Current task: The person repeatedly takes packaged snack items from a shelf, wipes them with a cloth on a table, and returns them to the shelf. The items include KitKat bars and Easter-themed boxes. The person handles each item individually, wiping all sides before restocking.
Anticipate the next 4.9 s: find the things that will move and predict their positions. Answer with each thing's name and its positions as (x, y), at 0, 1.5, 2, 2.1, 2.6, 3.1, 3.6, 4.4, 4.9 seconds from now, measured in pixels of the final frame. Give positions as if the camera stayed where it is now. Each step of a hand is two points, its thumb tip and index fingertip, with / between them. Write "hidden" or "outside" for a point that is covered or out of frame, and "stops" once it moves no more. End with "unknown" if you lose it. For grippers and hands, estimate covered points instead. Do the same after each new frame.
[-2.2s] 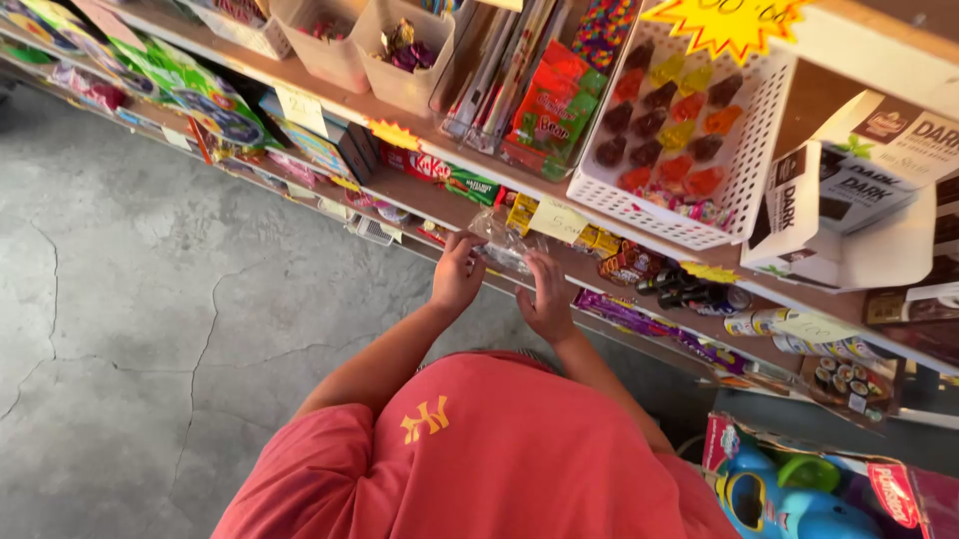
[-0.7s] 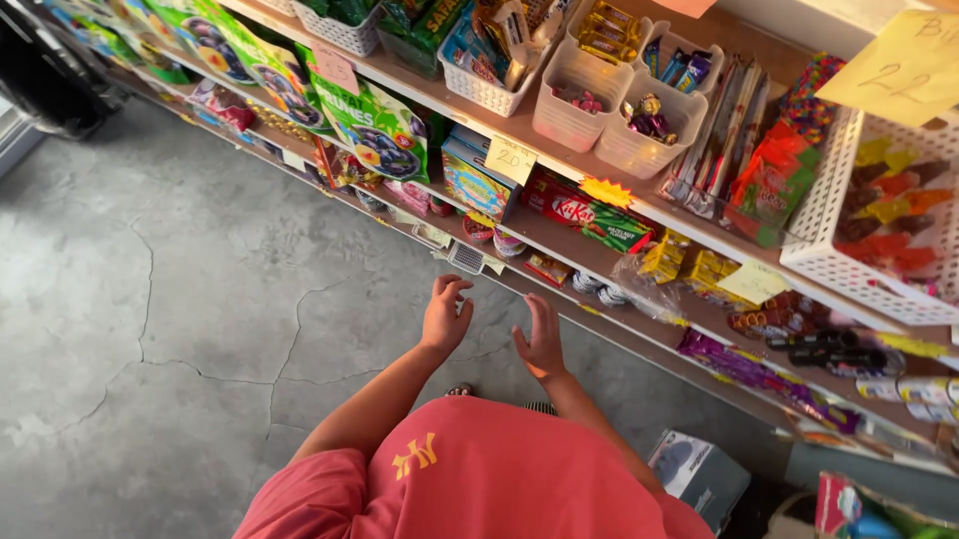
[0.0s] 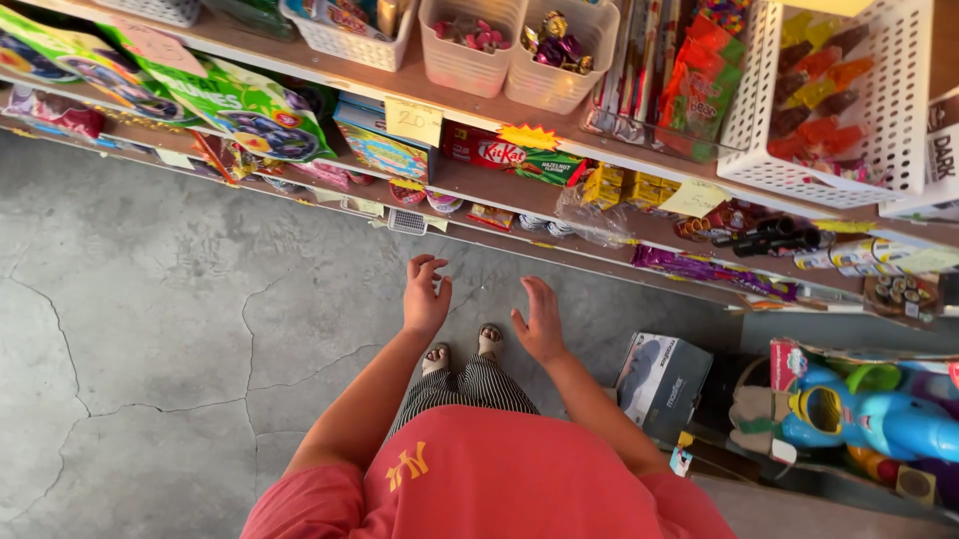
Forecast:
red and green KitKat hazelnut pack: (517, 157) (502, 162) (492, 184) (492, 180) (513, 230) (571, 361) outside outside outside
left hand: (447, 280)/(445, 264) (486, 213)/(464, 178) (487, 205)/(467, 185) (487, 203)/(466, 181) (482, 207)/(503, 211) (561, 309)/(570, 311) (683, 524)/(677, 518) outside outside
right hand: (515, 311)/(524, 279) (541, 182)/(552, 153) (534, 199)/(529, 180) (528, 199)/(530, 177) (518, 254)/(532, 238) (571, 388)/(590, 368) outside outside outside

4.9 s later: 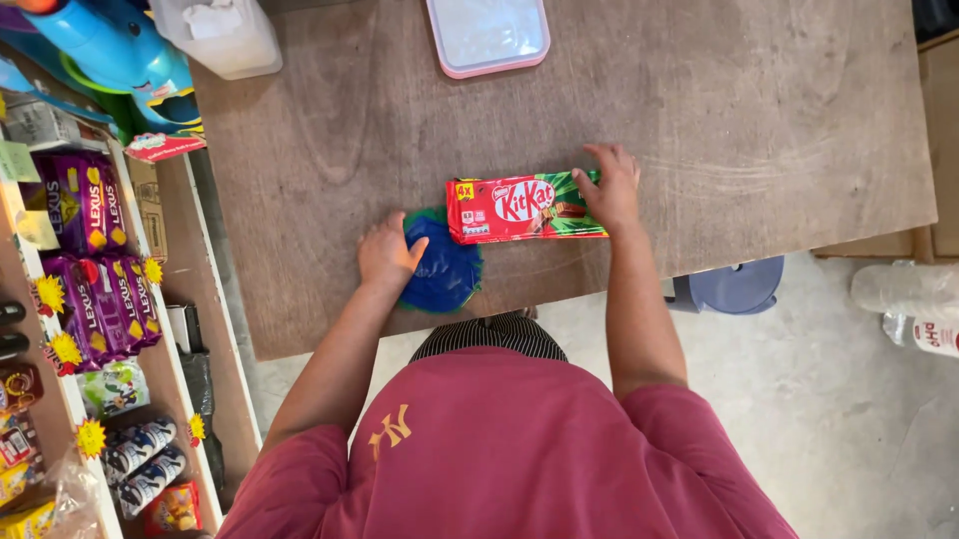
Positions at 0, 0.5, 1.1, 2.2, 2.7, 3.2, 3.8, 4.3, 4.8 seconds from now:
red and green KitKat hazelnut pack: (527, 208) (530, 190) (492, 202) (518, 207) (482, 208) (450, 214) (416, 242) (360, 286) (351, 280)
blue and green round cloth: (439, 265) (490, 246) (573, 170) (453, 207) (527, 186) (496, 203) (455, 252) (344, 293) (291, 277)
left hand: (424, 240)/(399, 215) (504, 242)/(505, 232) (431, 204)/(422, 199) (413, 212)/(418, 203) (407, 204)/(411, 203) (401, 208)/(404, 205) (357, 240)/(368, 232) (327, 350)/(350, 342) (340, 346)/(352, 351)
right hand: (573, 175)/(584, 152) (479, 285)/(493, 217) (521, 200)/(558, 150) (434, 243)/(441, 219) (499, 208)/(513, 161) (483, 249)/(477, 198) (464, 267)/(437, 233) (371, 256)/(348, 248) (308, 223)/(292, 203)

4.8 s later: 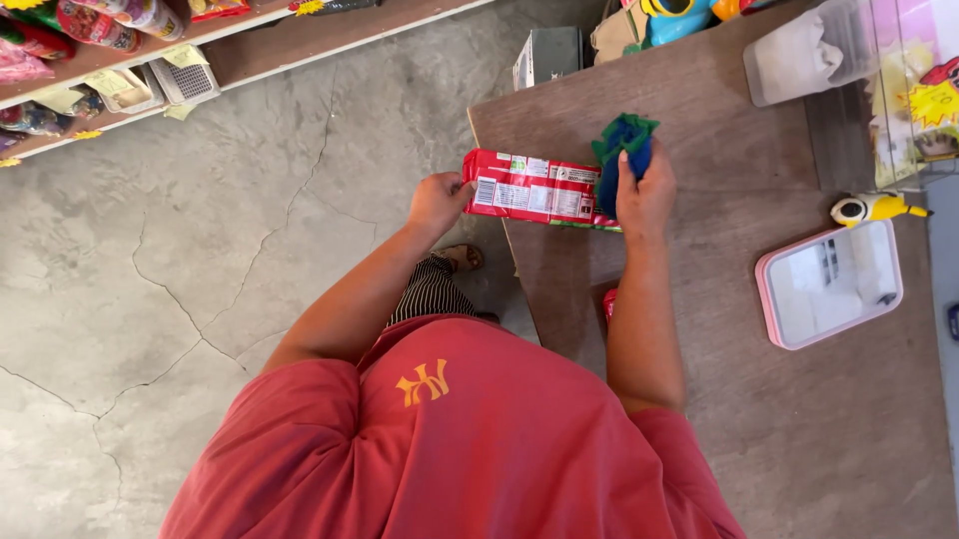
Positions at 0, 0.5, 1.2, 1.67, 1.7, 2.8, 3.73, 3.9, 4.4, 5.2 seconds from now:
red and green KitKat hazelnut pack: (551, 192) (576, 197) (528, 177) (579, 179) (580, 180) (534, 177) (580, 175) (588, 174) (602, 165) (603, 180)
blue and green round cloth: (623, 162) (531, 189) (580, 182) (525, 184) (525, 184) (581, 183) (645, 200) (674, 208) (685, 217) (703, 212)
left hand: (474, 184)/(465, 195) (471, 177)/(461, 192) (487, 178)/(484, 183) (486, 179)/(484, 174) (483, 180)/(484, 172) (508, 212)/(502, 154) (539, 210)/(555, 163) (556, 209)/(572, 162) (573, 188)/(585, 154) (584, 158)/(604, 152)
right hand: (623, 151)/(638, 133) (486, 213)/(499, 165) (540, 190)/(567, 148) (493, 199)/(514, 152) (489, 202)/(508, 154) (549, 184)/(587, 149) (612, 196)/(649, 166) (645, 197)/(680, 178) (707, 216)/(683, 204) (725, 216)/(708, 195)

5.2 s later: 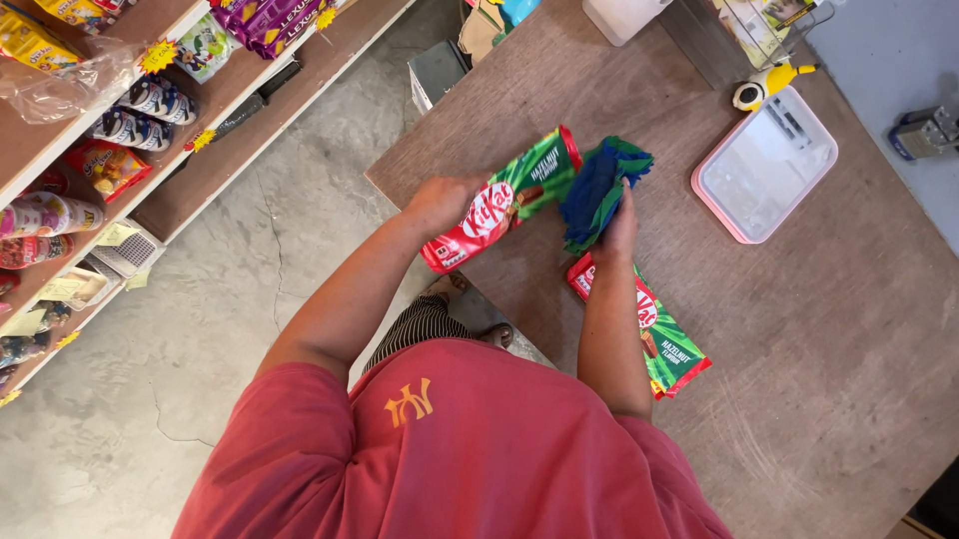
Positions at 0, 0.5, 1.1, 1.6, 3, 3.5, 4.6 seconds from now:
red and green KitKat hazelnut pack: (502, 201) (499, 220) (485, 224) (485, 225) (436, 277) (157, 412) (72, 401)
blue and green round cloth: (601, 192) (556, 205) (551, 201) (478, 219) (577, 223) hidden hidden
left hand: (474, 192)/(490, 175) (457, 191)/(461, 168) (411, 228)/(410, 240) (399, 232)/(396, 238) (386, 297)/(380, 287) (112, 457)/(106, 455) (71, 454)/(71, 451)
right hand: (627, 179)/(605, 165) (534, 203)/(558, 169) (516, 200)/(538, 164) (452, 233)/(455, 188) (476, 258)/(483, 241) (183, 383)/(183, 368) (72, 364)/(66, 355)

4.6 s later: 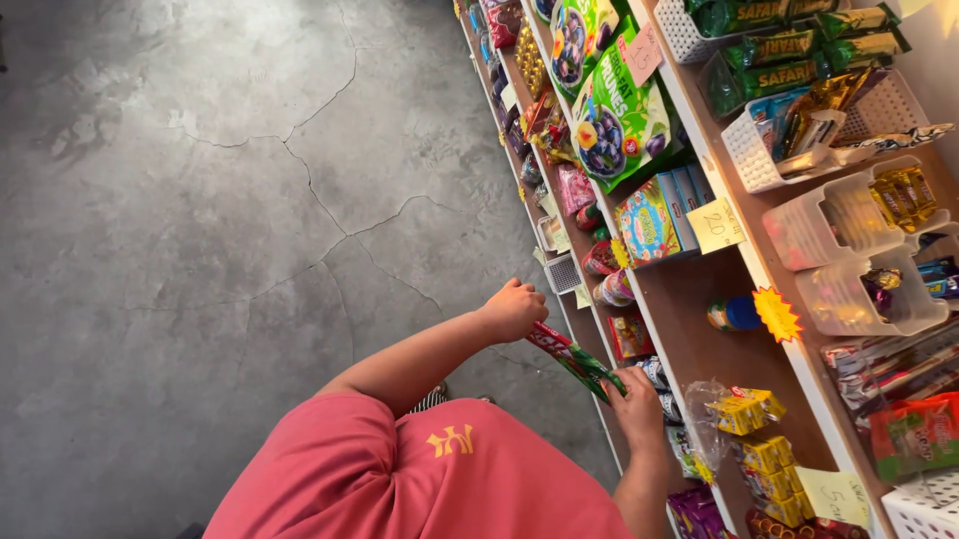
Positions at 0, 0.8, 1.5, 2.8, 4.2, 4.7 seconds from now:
red and green KitKat hazelnut pack: (572, 356) (610, 362) (639, 323) hidden hidden (775, 288)
left hand: (530, 327)/(531, 326) (563, 330)/(563, 331) (590, 294)/(588, 297) (709, 256)/(709, 253) (652, 341)/(687, 327) (645, 445)/(678, 452)
right hand: (605, 381)/(610, 375) (627, 394)/(637, 386) (639, 372)/(648, 365) (733, 338)/(736, 336) (678, 357)/(723, 367) (642, 479)/(680, 516)

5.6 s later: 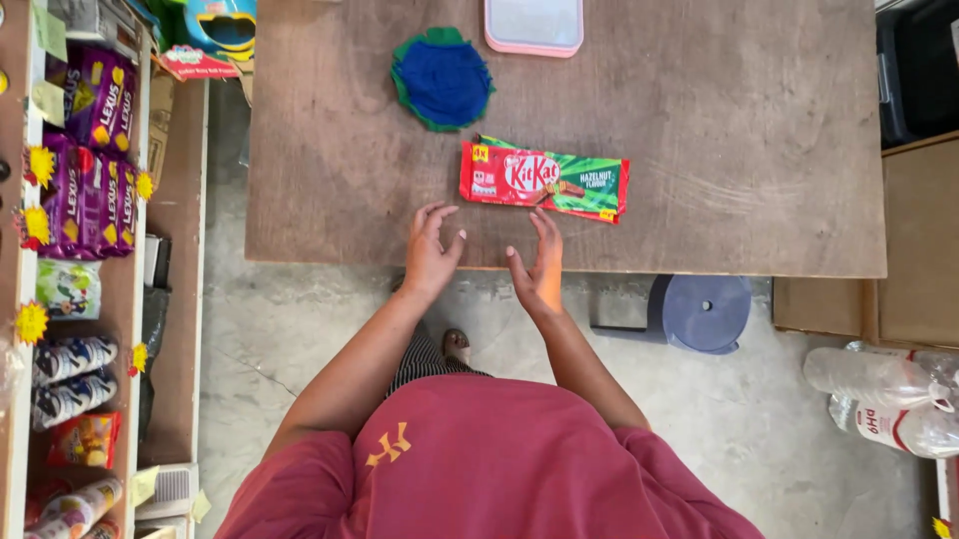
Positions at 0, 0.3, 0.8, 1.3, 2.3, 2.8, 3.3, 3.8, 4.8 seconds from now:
red and green KitKat hazelnut pack: (544, 180) (544, 180) (538, 169) (520, 138) (545, 144) (532, 132) (502, 121) (506, 96) (521, 144)
blue and green round cloth: (442, 81) (442, 81) (445, 84) (572, 117) (491, 153) (589, 155) (534, 142) (560, 138) (463, 140)
left hand: (462, 234)/(455, 207) (457, 194)/(447, 179) (464, 174)/(460, 183) (460, 148)/(454, 151) (453, 136)/(453, 145) (456, 118)/(459, 119) (451, 107)/(457, 114) (429, 102)/(442, 104) (426, 157)/(434, 155)
right hand: (511, 248)/(533, 214) (489, 183)/(502, 148) (430, 123)/(434, 94) (563, 137)/(575, 125) (452, 177)/(472, 134) (557, 153)/(585, 130) (513, 157)/(528, 105) (552, 150)/(546, 123) (436, 163)/(444, 112)

